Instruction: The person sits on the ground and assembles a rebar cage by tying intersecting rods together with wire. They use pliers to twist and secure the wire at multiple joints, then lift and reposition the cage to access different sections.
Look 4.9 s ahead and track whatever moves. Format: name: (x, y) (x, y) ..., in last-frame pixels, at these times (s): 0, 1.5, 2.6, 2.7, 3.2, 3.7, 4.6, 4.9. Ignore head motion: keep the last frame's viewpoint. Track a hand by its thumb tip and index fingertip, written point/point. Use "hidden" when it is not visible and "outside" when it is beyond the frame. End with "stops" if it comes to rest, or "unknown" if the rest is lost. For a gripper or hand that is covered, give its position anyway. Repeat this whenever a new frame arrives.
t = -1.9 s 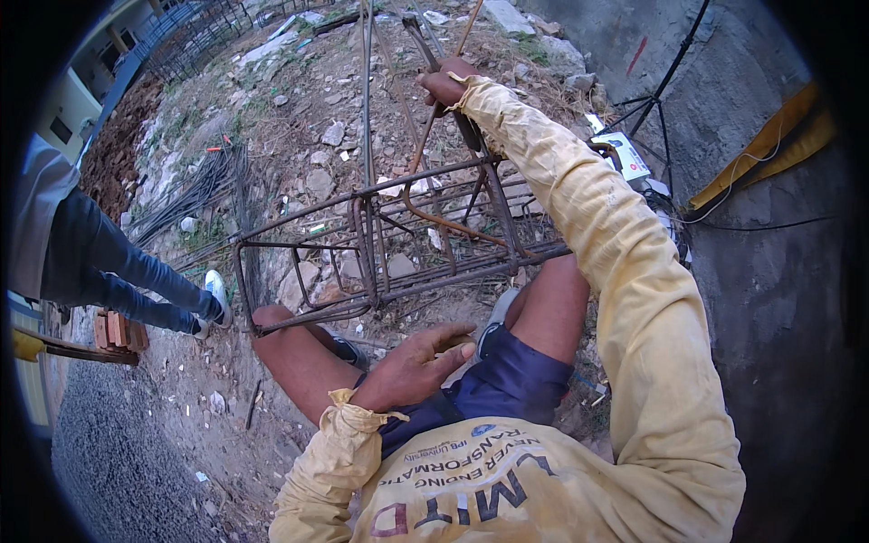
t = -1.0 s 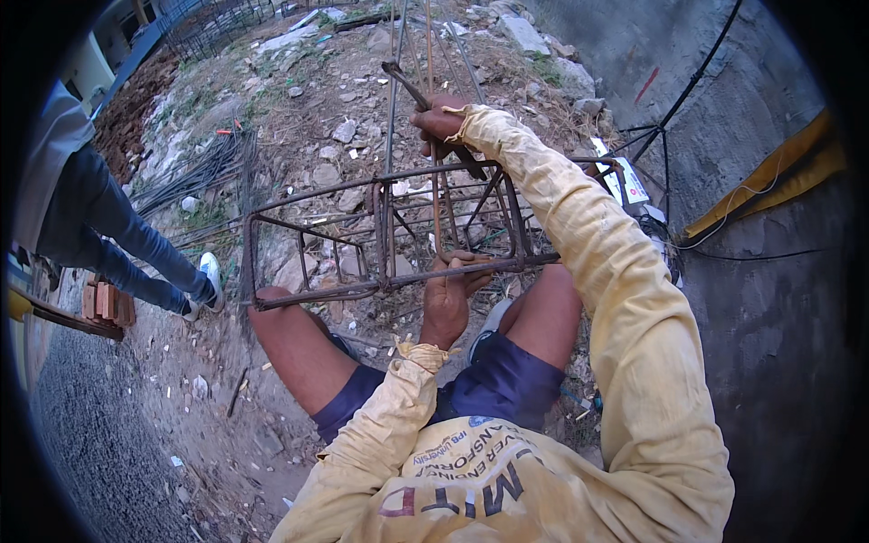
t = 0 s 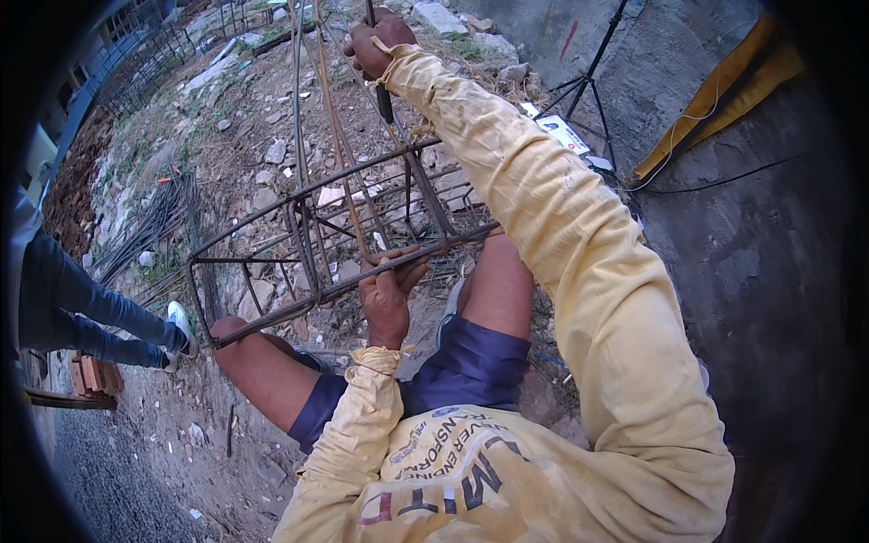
steel tying pliers: (375, 52) (472, 255) (472, 255) (473, 255) (467, 260) (469, 253) (469, 258) (468, 260)
rusty L-shaped rebar rod: (338, 149) (332, 139) (329, 146) (330, 142) (327, 147) (312, 151) (325, 169) (320, 158)
left hand: (382, 257)/(398, 252) (359, 258)/(379, 248) (360, 253)/(361, 240) (362, 256)/(362, 243) (364, 258)/(359, 245) (366, 265)/(359, 250) (387, 267)/(384, 243) (362, 257)/(383, 244)
right hand: (356, 33)/(359, 32) (491, 228)/(474, 224) (496, 228)/(476, 224) (496, 230)/(477, 226) (481, 233)/(470, 233) stops

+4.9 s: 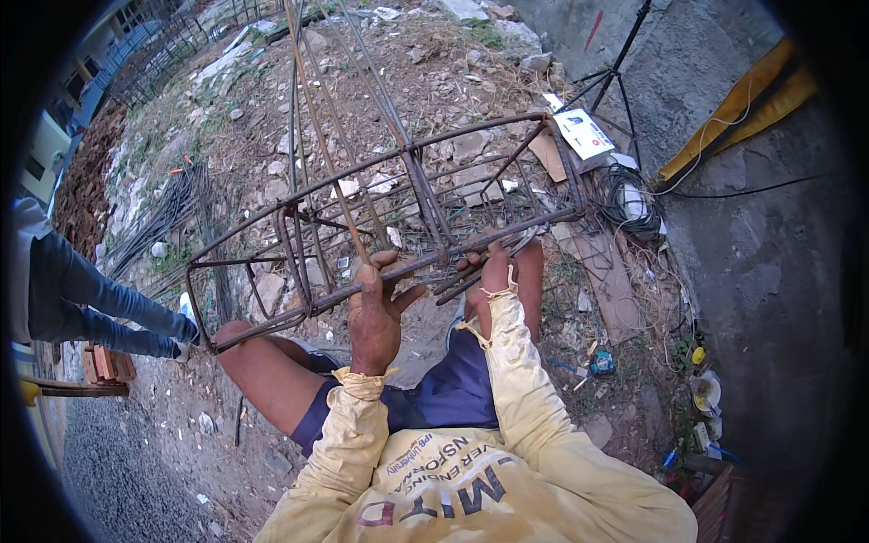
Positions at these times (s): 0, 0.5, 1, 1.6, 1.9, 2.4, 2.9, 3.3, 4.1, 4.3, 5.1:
steel tying pliers: (486, 267) (476, 270) (473, 274) (472, 269) (479, 272) (469, 317) (429, 286) (423, 297) (481, 301) (477, 275) (469, 274)
rusty L-shaped rebar rod: (326, 159) (326, 153) (332, 159) (329, 158) (337, 164) (332, 167) (330, 160) (333, 168) (332, 142) (328, 140) (333, 146)
left hand: (368, 270)/(393, 254) (360, 268)/(382, 258) (362, 269)/(386, 254) (365, 269)/(387, 255) (373, 266)/(394, 251) (376, 266)/(403, 254) (385, 272)/(403, 253) (377, 317)/(370, 299) (369, 228)/(370, 247) (368, 228)/(369, 246) (377, 230)/(376, 250)
right hand: (495, 238)/(486, 235) (487, 244)/(470, 245) (482, 241)/(464, 256) (481, 241)/(463, 252) (488, 247)/(467, 260) (451, 298)/(438, 293) (406, 280)/(401, 271) (402, 289)/(403, 272) (473, 281)/(455, 282) (480, 249)/(463, 257) (477, 243)/(469, 257)

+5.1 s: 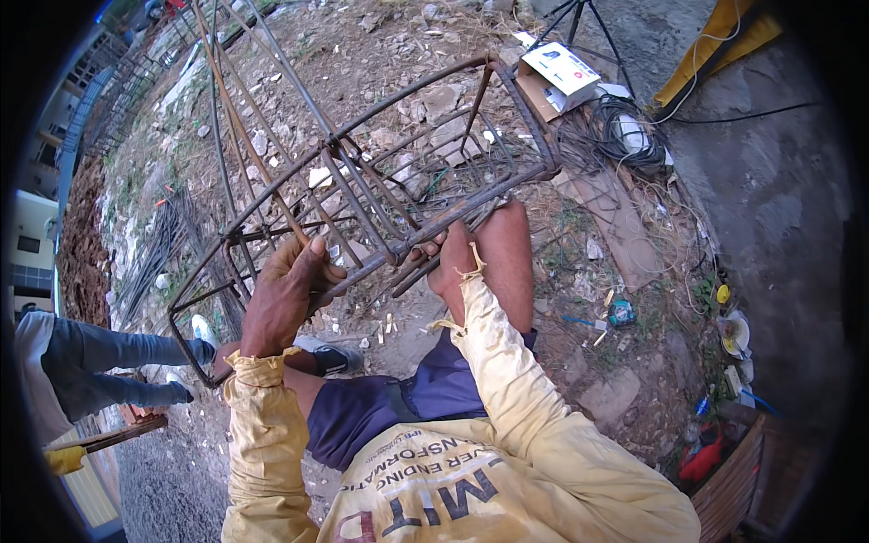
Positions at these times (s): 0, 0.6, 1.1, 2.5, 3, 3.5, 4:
rectangular rebar cage: (319, 217) (325, 219) (348, 235) stops
steel tying pliers: (447, 250) (447, 252) (460, 258) (469, 251) (464, 249) (455, 250) (464, 260)
rusty L-shaped rebar rod: (258, 160) (257, 161) (273, 168) (290, 177) (293, 159) (263, 163) (281, 177)
left hand: (317, 238)/(325, 257) (319, 242)/(326, 260) (332, 256)/(341, 271) (330, 248)/(333, 263) (328, 236)/(327, 245) (322, 245)/(324, 254) (331, 246)/(332, 258)
right hand: (451, 213)/(442, 232) (445, 212)/(445, 230) (458, 219)/(448, 245) (464, 216)/(451, 226) (460, 212)/(449, 230) (450, 216)/(449, 239) (465, 227)/(451, 246)

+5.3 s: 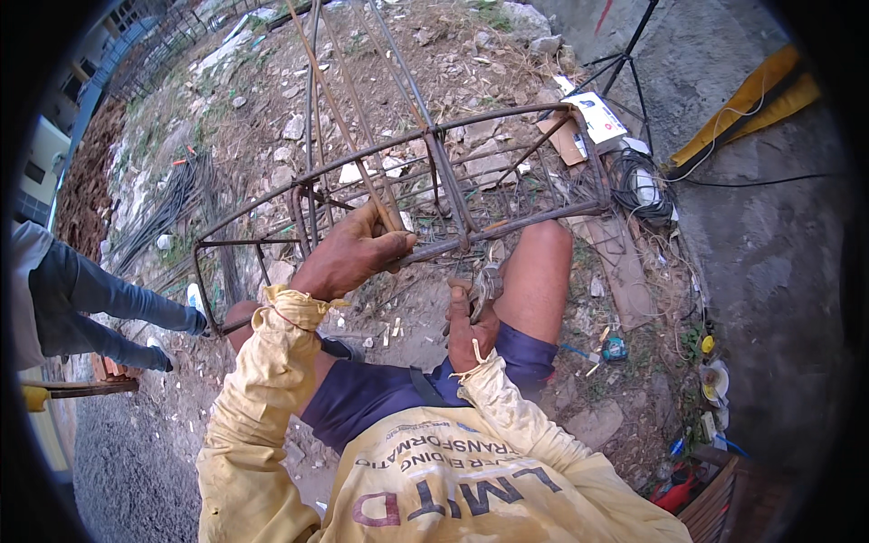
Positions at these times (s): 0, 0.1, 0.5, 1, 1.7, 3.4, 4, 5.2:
steel tying pliers: (472, 305) (467, 312) (453, 302) (464, 281) (460, 290) (477, 266) (460, 261) (445, 265)
right hand: (458, 291)/(454, 285) (452, 292)/(446, 286) (430, 291)/(423, 283) (432, 282)/(451, 277) (448, 266)/(440, 259) (448, 274)/(448, 267) (436, 269)/(441, 268) (421, 273)/(434, 260)

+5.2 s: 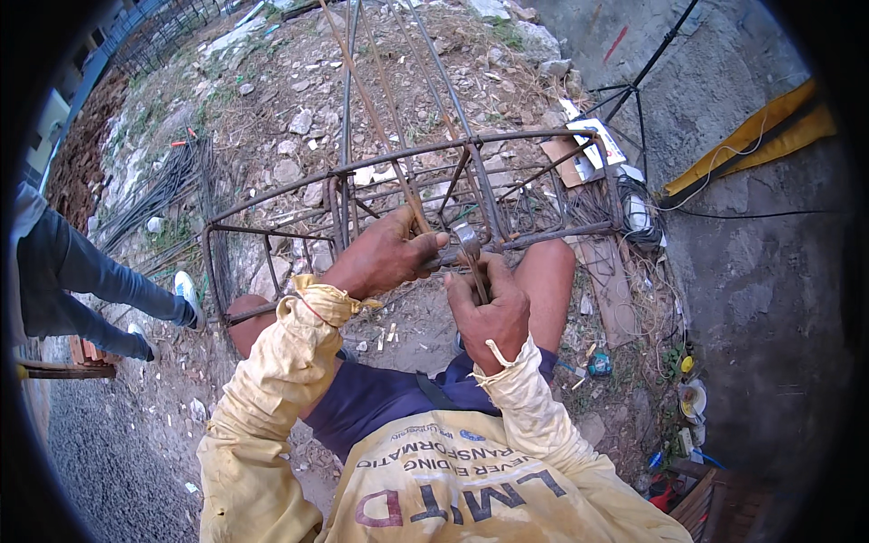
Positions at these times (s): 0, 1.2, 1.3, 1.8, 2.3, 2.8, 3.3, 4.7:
steel tying pliers: (477, 274) (456, 258) (456, 257) (466, 262) (469, 279) (464, 271) (455, 263) (466, 277)
rusty L-shaped rebar rod: (386, 144) (385, 142) (383, 142) (383, 136) (387, 142) (392, 163) (393, 154) (400, 160)
left hand: (442, 239)/(431, 235) (434, 233)/(432, 245) (432, 231)/(427, 247) (431, 223)/(423, 232) (437, 228)/(437, 244) (405, 255)/(412, 236) (424, 249)/(402, 219) (427, 277)/(422, 255)
right hand: (454, 280)/(465, 268) (453, 260)/(458, 251) (451, 261)/(454, 255) (441, 265)/(455, 279) (440, 262)/(441, 257) (436, 263)/(437, 257) (436, 266)/(435, 253) (446, 277)/(458, 260)

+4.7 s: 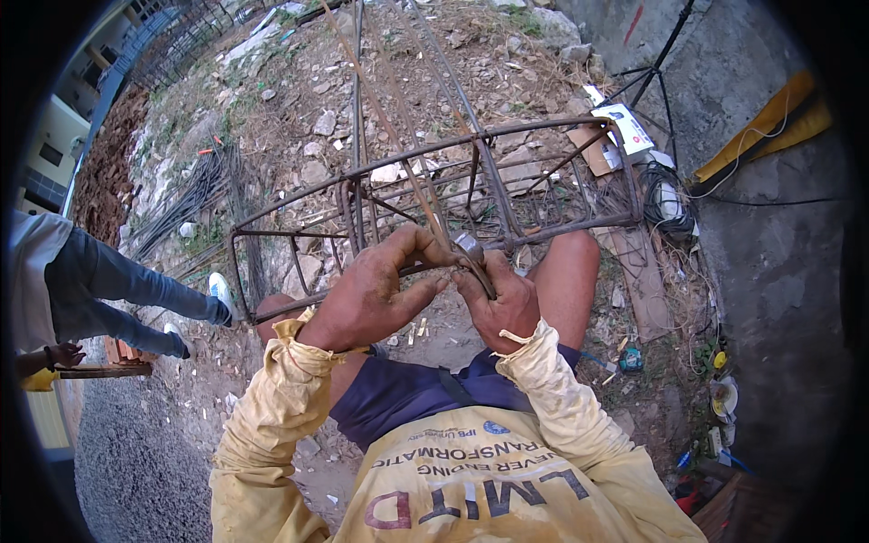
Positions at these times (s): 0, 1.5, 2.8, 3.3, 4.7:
steel tying pliers: (481, 276) (471, 303) (521, 344) (512, 324) (523, 338)
left hand: (438, 278)/(433, 256) (465, 262)/(452, 268) (468, 259)/(450, 273) stops
right hand: (461, 276)/(472, 259) (467, 295)/(469, 275) (509, 350)/(505, 329) (521, 365)/(506, 303) (502, 363)/(517, 365)

